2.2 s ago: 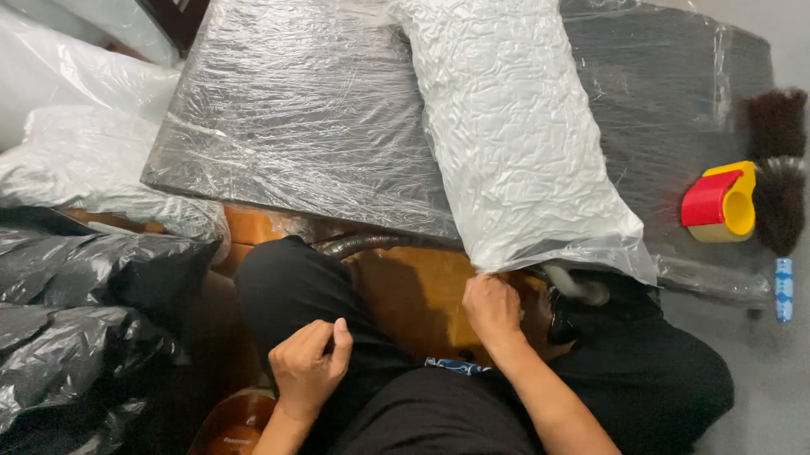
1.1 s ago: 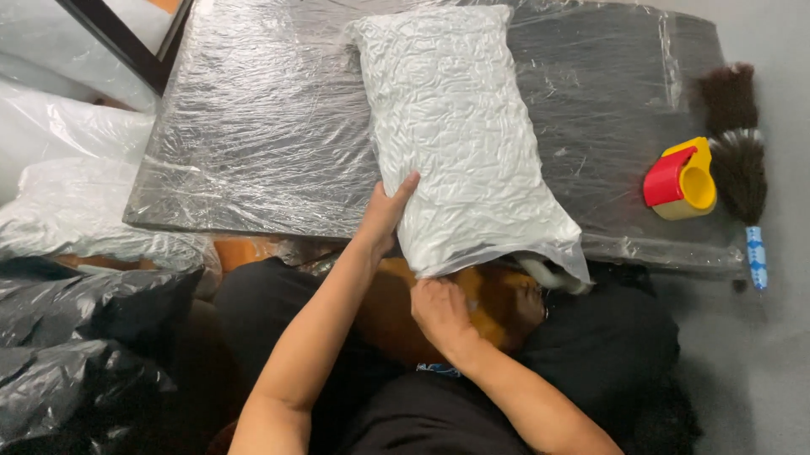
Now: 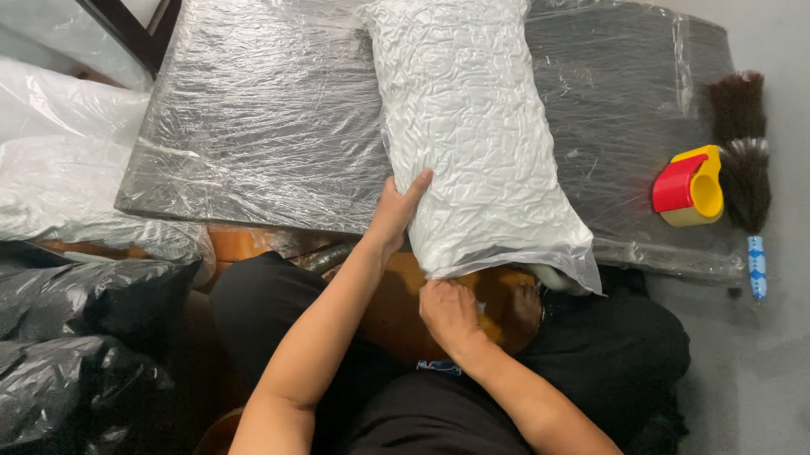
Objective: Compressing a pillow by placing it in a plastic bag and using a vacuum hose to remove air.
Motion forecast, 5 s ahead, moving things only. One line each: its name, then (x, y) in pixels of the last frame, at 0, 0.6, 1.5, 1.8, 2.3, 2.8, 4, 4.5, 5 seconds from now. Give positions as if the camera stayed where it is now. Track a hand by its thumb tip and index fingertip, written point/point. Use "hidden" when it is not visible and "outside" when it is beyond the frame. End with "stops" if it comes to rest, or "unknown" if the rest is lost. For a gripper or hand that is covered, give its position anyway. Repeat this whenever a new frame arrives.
white pillow in clear plastic bag: (472, 134) (472, 135) (416, 97) (317, 75) (185, 62) (71, 85) stops
white mesh-textured pillow in clear plastic bag: (73, 200) (73, 200) (73, 200) (73, 200) (73, 200) (73, 200) hidden hidden (454, 105)
left hand: (431, 166)/(417, 178) (434, 162)/(419, 174) (367, 97)/(347, 110) (260, 66)/(235, 67) (104, 60)/(64, 69) (50, 162)/outside unknown
right hand: (429, 289)/(436, 300) (428, 290)/(436, 299) (428, 238)/(433, 244) (360, 211)/(367, 208) (383, 190)/(384, 160) (380, 199)/(380, 169) (377, 195)/(379, 173) (354, 197)/(372, 148) (484, 120)/(474, 105)

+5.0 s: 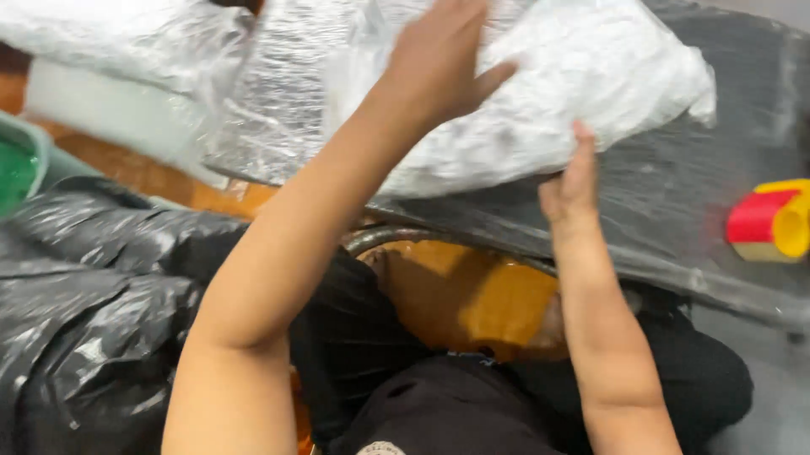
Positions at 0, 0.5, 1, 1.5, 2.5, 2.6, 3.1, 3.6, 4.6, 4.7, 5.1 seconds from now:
white mesh-textured pillow in clear plastic bag: (538, 101) (567, 139) (569, 96) (560, 105) (582, 93) (574, 96) (563, 112) (567, 111) (569, 117) (569, 117) (564, 125)
right hand: (574, 121)/(562, 104) (576, 225)/(569, 232) (579, 197)/(582, 193) (564, 230)/(545, 233) (529, 230)/(510, 236) (522, 243)/(507, 233) (570, 252)/(559, 259) (523, 286)/(529, 284) (466, 310)/(474, 300) (474, 288)/(485, 291) (605, 238)/(571, 236)

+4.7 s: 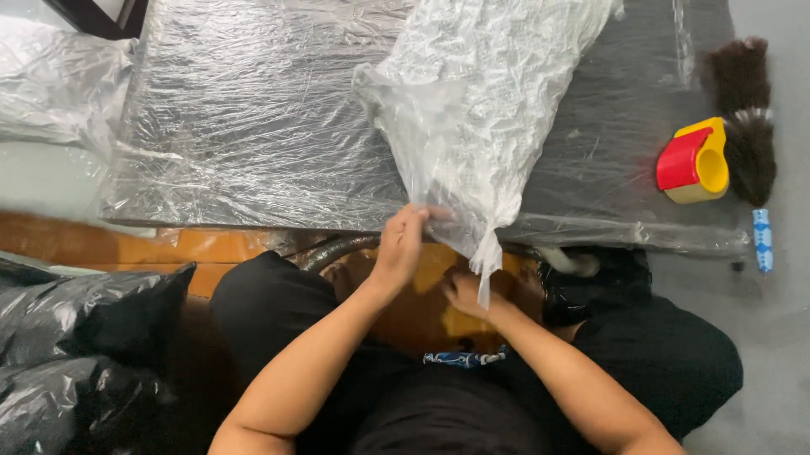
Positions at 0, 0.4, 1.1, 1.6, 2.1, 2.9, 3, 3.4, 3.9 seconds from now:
white mesh-textured pillow in clear plastic bag: (485, 95) (483, 103) (480, 97) (479, 89) (479, 83) (479, 101) (477, 102) (475, 113) (472, 118)
left hand: (428, 206)/(448, 215) (458, 273)/(448, 277) (371, 216)/(370, 214) (410, 149)/(355, 146) (404, 144)/(378, 126) (424, 164)/(416, 141) (423, 161)/(415, 148) (418, 148)/(404, 146) (519, 272)/(509, 276)
right hand: (436, 283)/(448, 283) (544, 210)/(512, 214) (549, 218)/(556, 208) (552, 185)/(557, 195) (581, 166)/(569, 181) (535, 179)/(556, 162) (537, 174)/(551, 169) (561, 221)/(575, 223) (566, 269)/(591, 231)

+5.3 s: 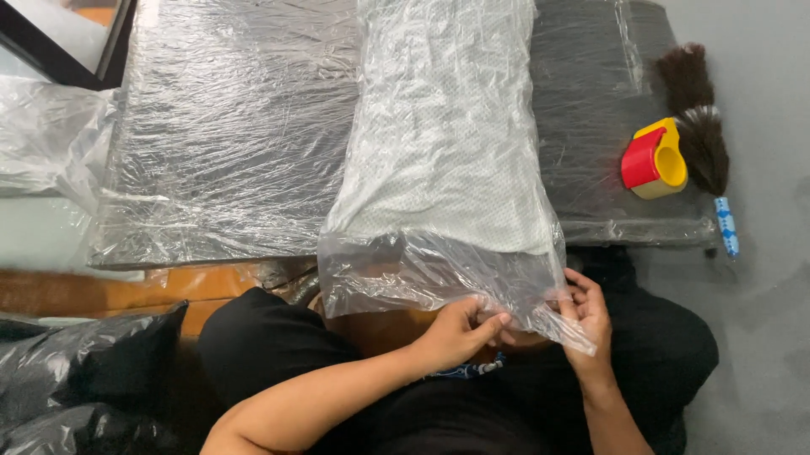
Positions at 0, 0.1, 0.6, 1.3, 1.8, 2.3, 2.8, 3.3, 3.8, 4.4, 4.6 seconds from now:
white mesh-textured pillow in clear plastic bag: (443, 129) (445, 129) (443, 131) (444, 130) (448, 125) (419, 106) (420, 112) (421, 112) (422, 113) (421, 107) (420, 104)
left hand: (508, 319)/(512, 324) (509, 320)/(513, 325) (507, 318)/(521, 322) (431, 220)/(433, 229) (383, 165)/(358, 157) (355, 146)/(335, 122) (472, 266)/(475, 260) (482, 298)/(467, 284) (509, 260)/(502, 251) (542, 262)/(525, 260) (548, 267)/(530, 261)
right hand: (557, 292)/(564, 273) (552, 291)/(562, 270) (545, 287)/(571, 263) (561, 273)/(555, 269) (539, 246)/(550, 213) (539, 208)/(535, 188) (551, 228)/(545, 212) (551, 224)/(549, 216) (525, 242)/(531, 239) (532, 253)/(545, 223) (531, 252)/(541, 219)

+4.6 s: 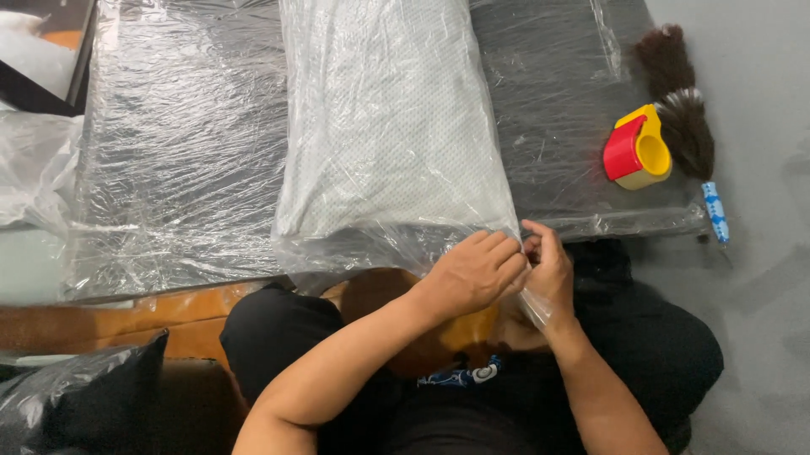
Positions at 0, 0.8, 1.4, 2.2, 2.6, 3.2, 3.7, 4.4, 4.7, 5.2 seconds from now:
white mesh-textured pillow in clear plastic bag: (389, 114) (388, 117) (391, 113) (392, 101) (396, 96) (396, 111) (400, 127) (396, 128) stops
left hand: (529, 276)/(511, 269) (533, 274)/(518, 271) (341, 165)/(298, 148) (310, 154)/(304, 161) (333, 170)/(303, 158) (330, 191)/(278, 194) (299, 238)/(255, 233) (479, 310)/(480, 300) (470, 314)/(470, 307) (480, 313)/(475, 307)
right hand: (516, 257)/(524, 222) (512, 242)/(516, 214) (504, 221)/(500, 218) (501, 194)/(514, 180) (484, 202)/(500, 191) (534, 222)/(538, 210) (547, 245)/(556, 227) (553, 249)/(560, 234) (542, 247)/(555, 228) (519, 247)/(534, 225)

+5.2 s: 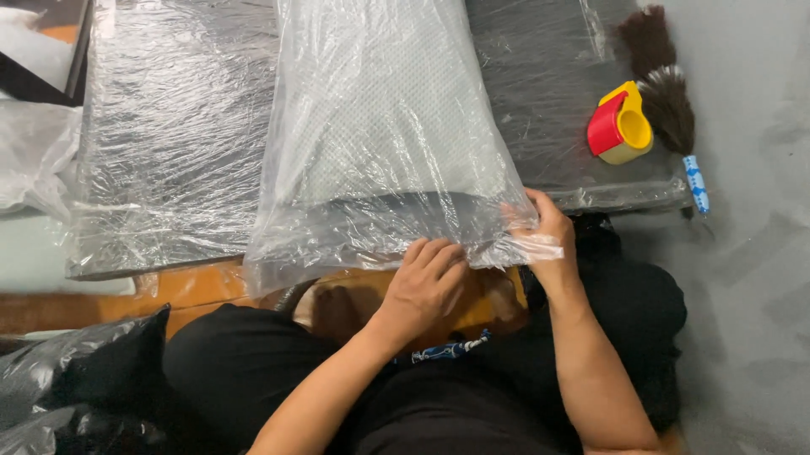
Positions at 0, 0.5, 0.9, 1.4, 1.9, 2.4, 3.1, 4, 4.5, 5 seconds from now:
vacuum hose with gray nozzle: hidden hidden hidden hidden (549, 239) (510, 261) (517, 259) (515, 241) (509, 239) (504, 230)
left hand: (467, 271)/(462, 266) (495, 286)/(481, 239) (498, 281)/(498, 272) (487, 263)/(493, 248) (480, 264)/(483, 243) (485, 272)/(487, 254) (482, 274)/(482, 257) (491, 277)/(490, 262) (467, 235)/(473, 238) (477, 239)/(476, 244)
right hand: (505, 213)/(520, 193) (517, 208)/(517, 204) (505, 218)/(519, 200) (504, 235)/(522, 202) (489, 238)/(505, 221) (499, 282)/(513, 259) (508, 277)/(519, 256) (507, 254)/(522, 216) (496, 257)/(520, 230) (491, 247)/(522, 234)

